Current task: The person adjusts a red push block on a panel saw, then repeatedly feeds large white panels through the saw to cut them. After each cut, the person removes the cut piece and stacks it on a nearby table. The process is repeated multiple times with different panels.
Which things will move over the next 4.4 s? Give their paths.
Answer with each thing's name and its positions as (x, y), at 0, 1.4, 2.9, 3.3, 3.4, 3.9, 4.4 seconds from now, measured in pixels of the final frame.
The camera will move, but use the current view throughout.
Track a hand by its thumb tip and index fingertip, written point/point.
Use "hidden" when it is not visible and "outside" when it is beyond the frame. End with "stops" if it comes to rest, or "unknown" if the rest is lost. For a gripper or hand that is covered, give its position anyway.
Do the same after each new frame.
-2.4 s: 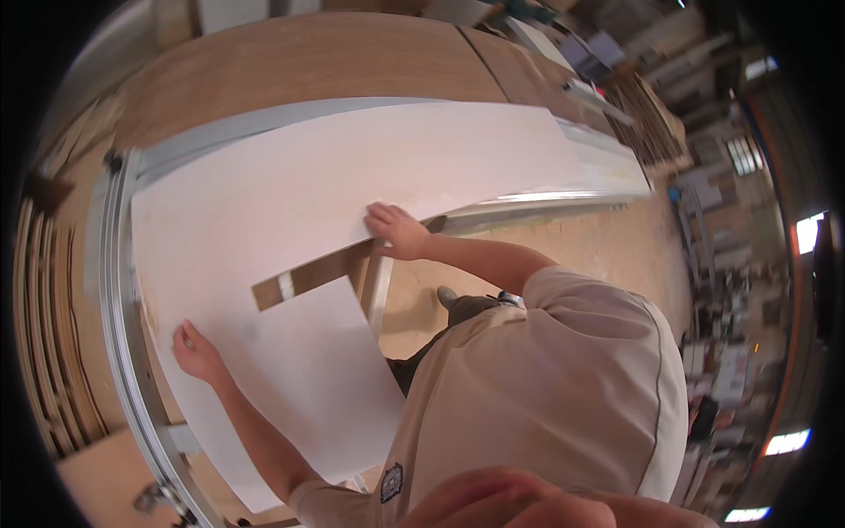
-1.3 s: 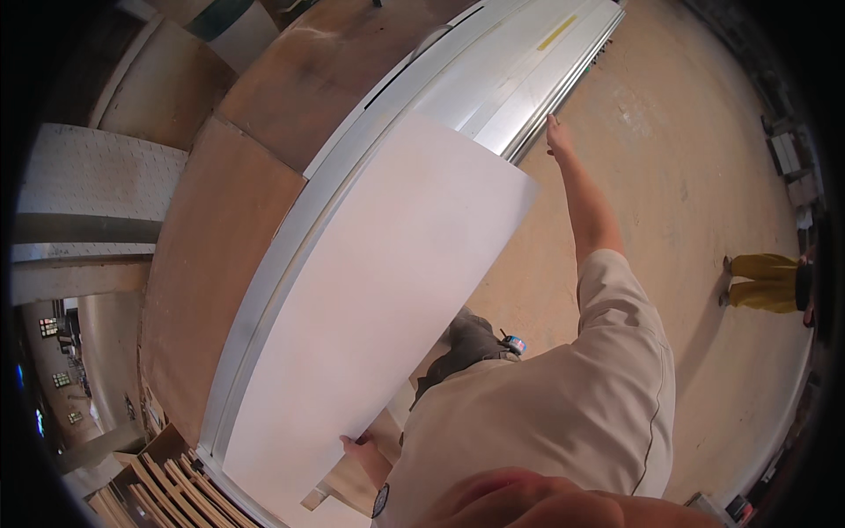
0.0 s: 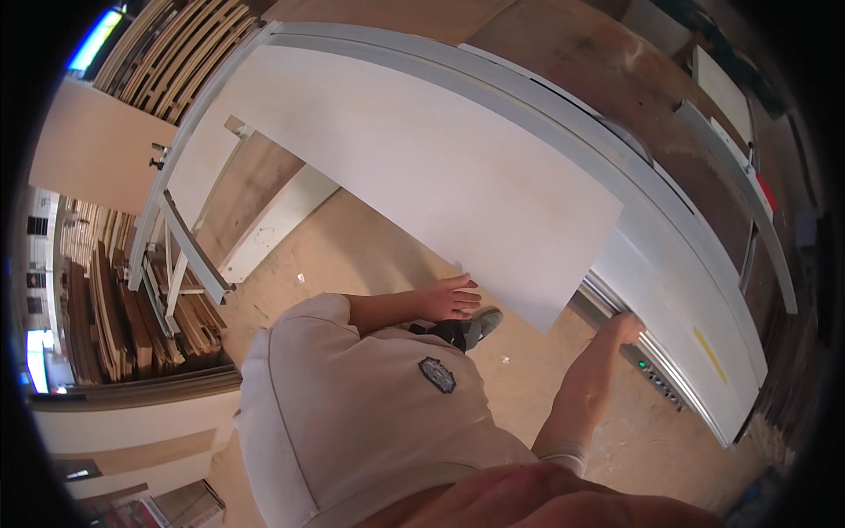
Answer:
white L-shaped notched panel: (376, 139) (531, 448) outside outside outside outside outside
aluminium sliding saw table with crosscut fence: (634, 257) (768, 395) stops
left hand: (465, 275)/(477, 289) (544, 519)/(541, 512) outside outside outside outside outside
right hand: (636, 317)/(635, 329) (641, 462)/(647, 454) outside outside outside outside (697, 517)/(697, 511)

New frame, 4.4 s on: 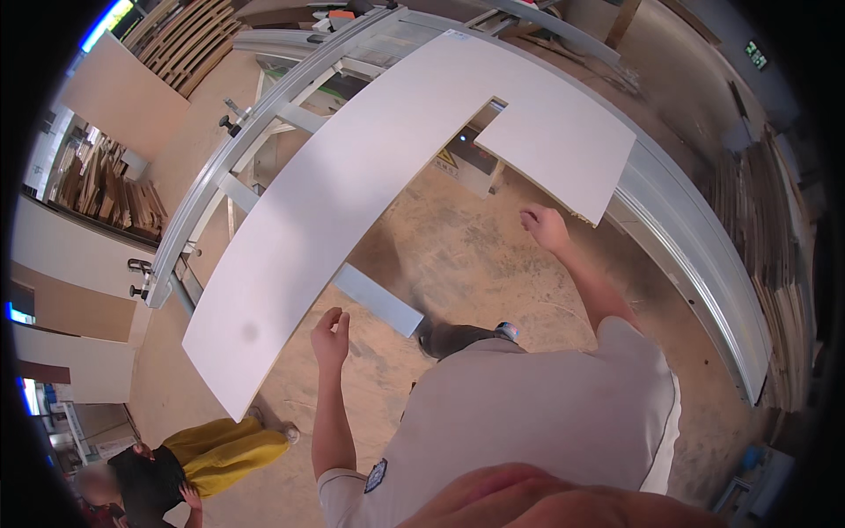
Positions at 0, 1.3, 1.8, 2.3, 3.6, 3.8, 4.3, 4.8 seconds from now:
white L-shaped notched panel: (383, 139) (410, 70) (413, 80) (416, 66) (413, 56) stops
left hand: (345, 319)/(337, 313) (297, 248)/(302, 240) (326, 232)/(332, 225) (300, 218)/(320, 224) (508, 140)/(506, 149) stops
right hand: (526, 214)/(524, 212) (593, 162)/(592, 175) (609, 159)/(606, 173) (606, 126)/(610, 129) (586, 85)/(588, 94) (587, 87)/(589, 97) (587, 88)/(590, 90) (558, 122)/(551, 107)

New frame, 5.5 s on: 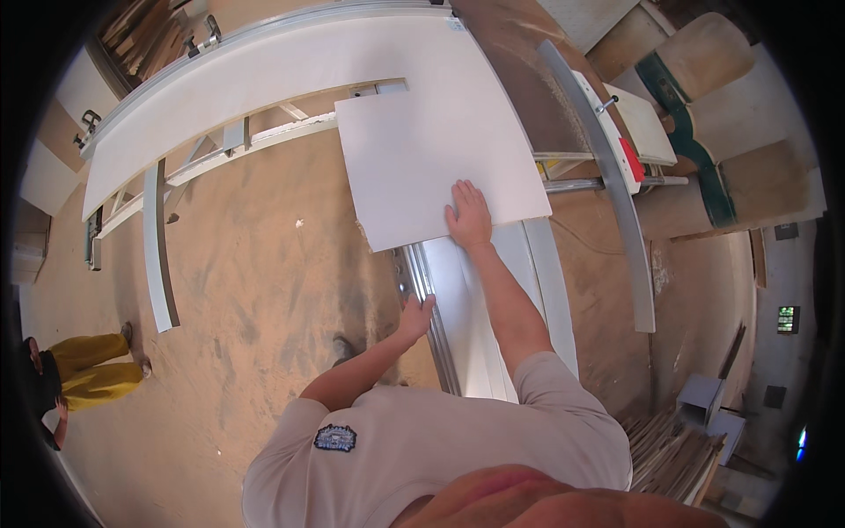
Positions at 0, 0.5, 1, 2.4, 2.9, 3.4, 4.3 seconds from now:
white L-shaped notched panel: (357, 63) (351, 53) (346, 37) (273, 62) (273, 62) (228, 77) (187, 180)
aluminium sliding saw table with crosscut fence: (475, 284) (468, 313) (466, 319) (267, 244) (133, 224) (123, 242) (581, 277)
left hand: (433, 296)/(421, 302) (430, 291)/(419, 295) (427, 281)/(416, 283) (156, 253)/(165, 263) (88, 215)/(84, 222) (94, 185)/(96, 188) (94, 335)/(93, 341)
right hand: (450, 207)/(457, 186) (451, 208)/(456, 188) (449, 202)/(455, 184) (322, 184)/(322, 170) (184, 278)/(195, 275) (186, 267)/(203, 265) (137, 305)/(143, 301)

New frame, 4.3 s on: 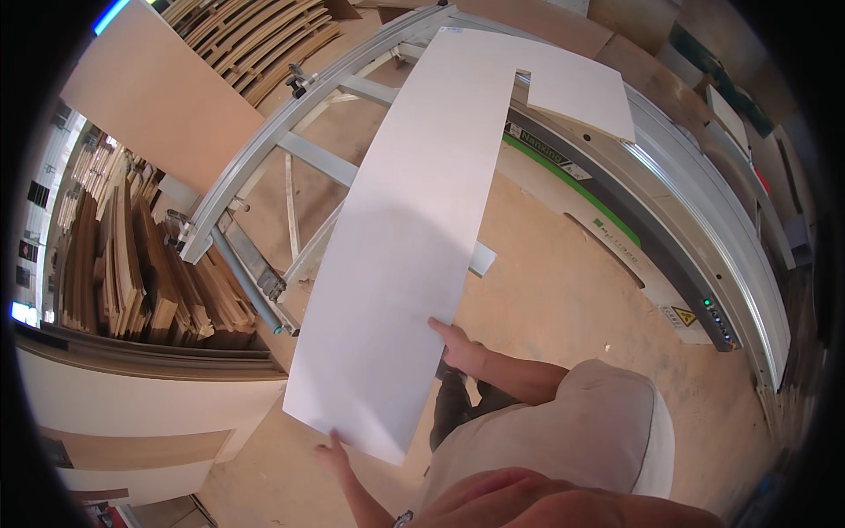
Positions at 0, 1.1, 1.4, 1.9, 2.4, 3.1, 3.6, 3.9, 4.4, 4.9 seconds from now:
white L-shaped notched panel: (436, 165) (507, 321) (625, 334) (762, 294) (711, 147) (721, 158) (726, 167) (738, 183) (755, 200) (767, 221)
aluminium sliding saw table with crosscut fence: (660, 152) (660, 152) (660, 152) (660, 152) (660, 152) (765, 228) (772, 235) (775, 256) (783, 268) (795, 349)
left hand: (332, 429)/(329, 441) (388, 437)/(386, 439) (539, 429)/(538, 427) (755, 204)/(733, 191) (735, 204)/(728, 203) (733, 209)/(722, 219) (735, 209)/(723, 224) (745, 219)/(732, 234) (765, 258)/(755, 268) (753, 261)/(741, 264)
right hand: (429, 321)/(423, 320) (543, 479)/(534, 457) (681, 458)/(678, 425) (793, 375)/(790, 347) (791, 290)/(788, 272) (800, 325)/(794, 331) (801, 326)/(797, 332) (799, 341)/(793, 344) (805, 338)/(805, 342) (792, 315)/(791, 317)

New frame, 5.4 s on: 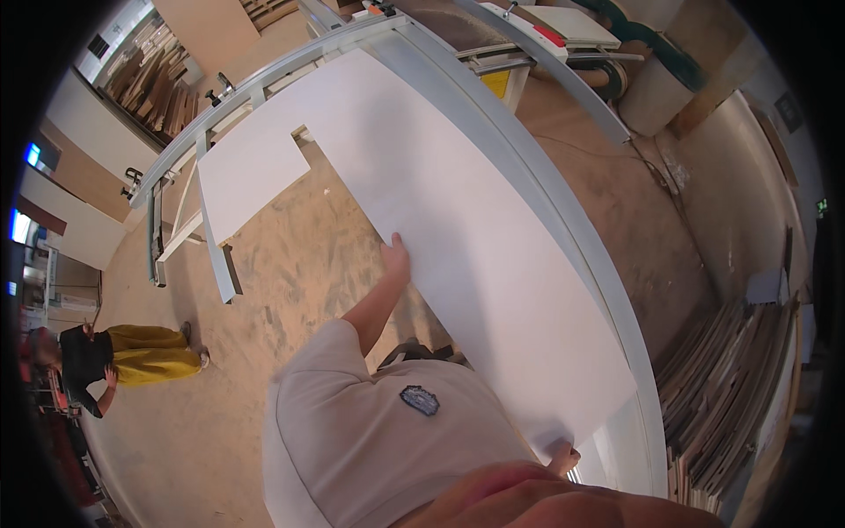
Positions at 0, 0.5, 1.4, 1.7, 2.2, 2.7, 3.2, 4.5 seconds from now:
white L-shaped notched panel: (416, 185) (442, 253) (448, 240) (489, 309) (497, 248) (549, 326) (587, 462) (594, 447)
left hand: (396, 233)/(395, 240) (456, 338)/(445, 337) (282, 325)/(286, 330) (260, 349)/(259, 357) (252, 332)/(261, 344) (238, 319)/(231, 311) (542, 510)/(552, 501) (541, 453)/(524, 438)
right hand: (568, 441)/(568, 449) (583, 486)/(590, 495) (467, 105)/(474, 90) (342, 120)/(361, 119) (458, 245)/(463, 219) (501, 465)/(512, 457) outside outside

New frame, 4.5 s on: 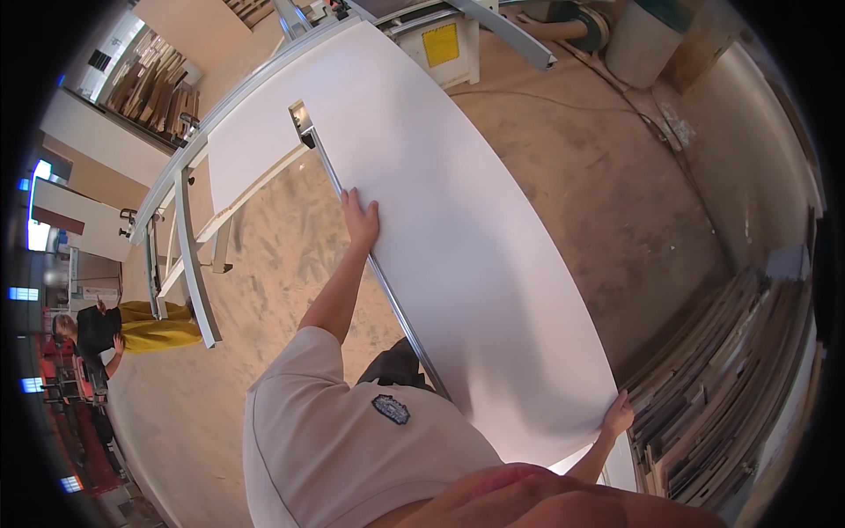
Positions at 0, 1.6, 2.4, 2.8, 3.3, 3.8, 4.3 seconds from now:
white L-shaped notched panel: (403, 178) (422, 191) (363, 132) (312, 111) (293, 121) (347, 100) (346, 108)
aluminium sliding saw table with crosscut fence: (396, 304) (396, 304) (396, 304) (396, 304) (334, 148) (335, 124) (335, 124)
left hand: (373, 202)/(352, 190) (376, 204)/(361, 191) (387, 213)/(370, 194) (271, 195)/(260, 178) (268, 200)/(263, 190) (267, 207)/(265, 201) (267, 198)/(261, 188)
right hand: (624, 390)/(620, 398) (626, 393)/(621, 402) (623, 374)/(633, 374) (334, 165)/(328, 155) (249, 91)/(261, 90) (244, 96)/(254, 95) (331, 156)/(329, 145)

